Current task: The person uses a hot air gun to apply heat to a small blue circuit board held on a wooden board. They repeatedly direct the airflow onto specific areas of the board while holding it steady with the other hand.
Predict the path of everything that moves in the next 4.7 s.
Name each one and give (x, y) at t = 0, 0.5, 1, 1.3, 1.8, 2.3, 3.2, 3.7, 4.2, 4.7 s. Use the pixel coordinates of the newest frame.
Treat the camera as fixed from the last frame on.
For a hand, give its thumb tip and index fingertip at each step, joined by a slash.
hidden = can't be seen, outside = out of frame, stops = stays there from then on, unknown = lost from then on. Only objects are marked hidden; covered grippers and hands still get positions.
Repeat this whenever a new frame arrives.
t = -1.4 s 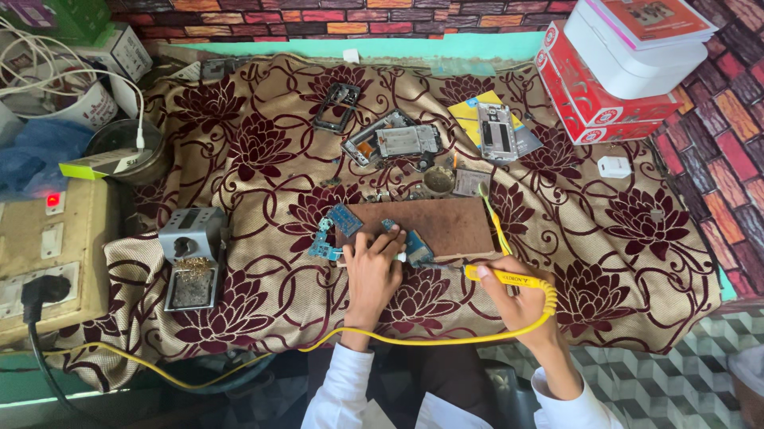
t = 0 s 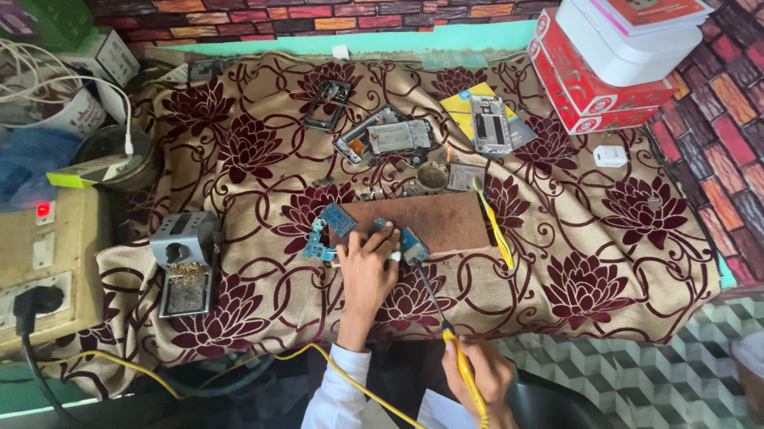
yellow soldering iron: (452, 342) (446, 343) (459, 344) (457, 343) (456, 343) (457, 344) (459, 330) (453, 327) (468, 320) (470, 322)
right hand: (451, 341)/(459, 343) (442, 349)/(453, 349) (460, 350)/(468, 352) (456, 348)/(465, 349) (457, 349)/(465, 351) (457, 348)/(466, 352) (457, 335)/(467, 347) (451, 332)/(462, 343) (469, 326)/(475, 338) (468, 330)/(475, 326)

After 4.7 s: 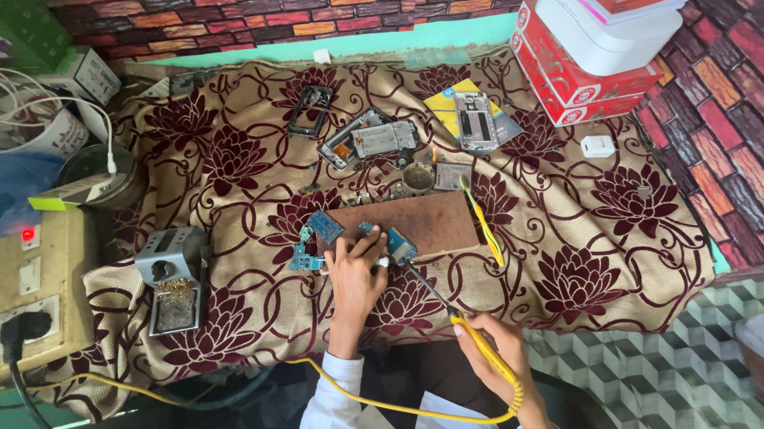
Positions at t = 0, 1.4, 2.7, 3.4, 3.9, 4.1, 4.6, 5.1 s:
yellow soldering iron: (460, 322) (452, 321) (467, 328) (465, 308) (465, 316) (463, 316) (464, 305) (462, 302)
blue circuit board with metal shield: (395, 243) (396, 243) (401, 251) (401, 266) (401, 260) stops
small green-handled tool: hidden hidden (382, 257) (357, 289) (368, 296) (374, 293) (381, 292) (383, 293)
left hand: (382, 264)/(383, 236) (380, 267)/(384, 237) (392, 250)/(386, 228) (350, 282)/(365, 290) (364, 291)/(374, 294) (369, 287)/(382, 293) (385, 299)/(386, 296) (388, 307)/(387, 298)
right hand: (458, 330)/(465, 326) (451, 331)/(454, 328) (468, 337)/(471, 335) (466, 315)/(468, 315) (468, 325)/(471, 321) (465, 322)/(468, 319) (467, 307)/(475, 316) (466, 303)/(473, 315)

